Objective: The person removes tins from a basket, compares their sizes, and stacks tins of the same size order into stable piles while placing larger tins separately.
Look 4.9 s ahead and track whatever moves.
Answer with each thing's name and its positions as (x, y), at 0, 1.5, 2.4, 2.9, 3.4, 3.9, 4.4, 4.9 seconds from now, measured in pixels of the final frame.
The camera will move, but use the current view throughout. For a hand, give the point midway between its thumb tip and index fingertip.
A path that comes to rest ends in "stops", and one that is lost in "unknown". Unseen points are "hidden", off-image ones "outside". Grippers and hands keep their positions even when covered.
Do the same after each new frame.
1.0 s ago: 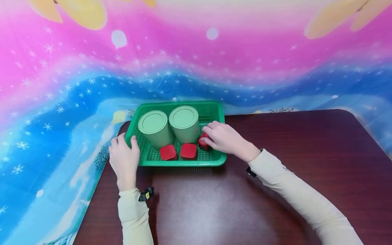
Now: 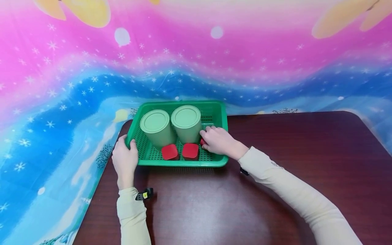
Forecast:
small red square tin: (203, 143) (211, 135) (246, 123) (252, 128) (255, 133) stops
right hand: (206, 143) (212, 136) (254, 117) (259, 123) (261, 128) (263, 131) (264, 130) (261, 121)

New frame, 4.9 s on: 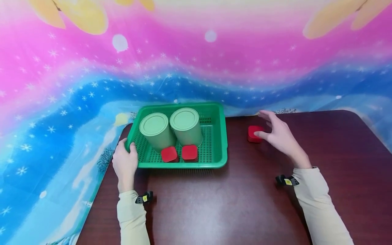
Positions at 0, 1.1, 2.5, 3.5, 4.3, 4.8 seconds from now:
small red square tin: (190, 153) (190, 153) (189, 154) (186, 154) (193, 142) (220, 128)
right hand: (259, 122) (194, 146) (188, 153) (186, 151) (195, 136) (225, 120)

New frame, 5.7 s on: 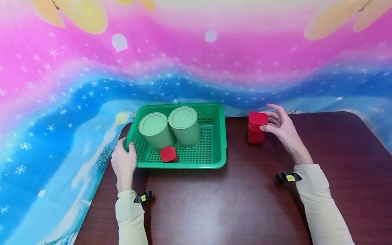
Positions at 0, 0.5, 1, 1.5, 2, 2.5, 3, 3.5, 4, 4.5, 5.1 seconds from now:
right hand: (267, 114) (267, 117) (265, 121) (264, 123) (264, 124) (265, 121) (268, 112) (262, 113) (255, 113) (220, 120) (186, 139)

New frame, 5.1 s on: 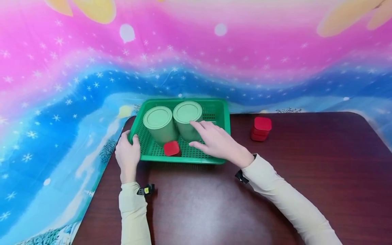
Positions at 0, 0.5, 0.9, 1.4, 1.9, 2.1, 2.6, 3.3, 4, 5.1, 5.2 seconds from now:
small red square tin: (171, 148) (171, 148) (171, 148) (171, 148) (171, 149) (171, 149) (169, 150) (170, 151) (170, 152) (184, 137) (189, 135)
right hand: (191, 134) (179, 146) (176, 149) (176, 148) (175, 150) (175, 150) (171, 150) (173, 150) (171, 151) (184, 132) (189, 130)

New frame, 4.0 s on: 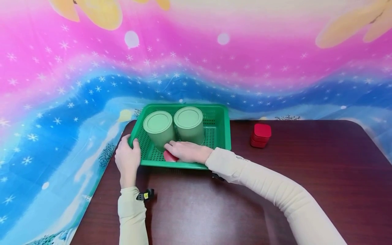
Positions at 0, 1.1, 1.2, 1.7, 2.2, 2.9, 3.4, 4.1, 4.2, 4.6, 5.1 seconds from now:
small red square tin: (170, 157) (185, 142) (190, 140) (218, 126) (248, 119) (264, 124) stops
right hand: (172, 155) (185, 137) (190, 134) (221, 118) (255, 111) (273, 117) (273, 118) (269, 123) (269, 124) (269, 126) (266, 128)

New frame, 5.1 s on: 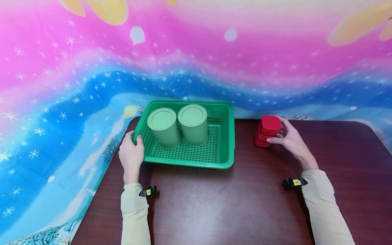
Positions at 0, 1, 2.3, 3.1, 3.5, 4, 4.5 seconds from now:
left hand: (138, 133) (137, 133) (134, 140) stops
right hand: (272, 128) (287, 117) (202, 114) (197, 115) (197, 118) stops

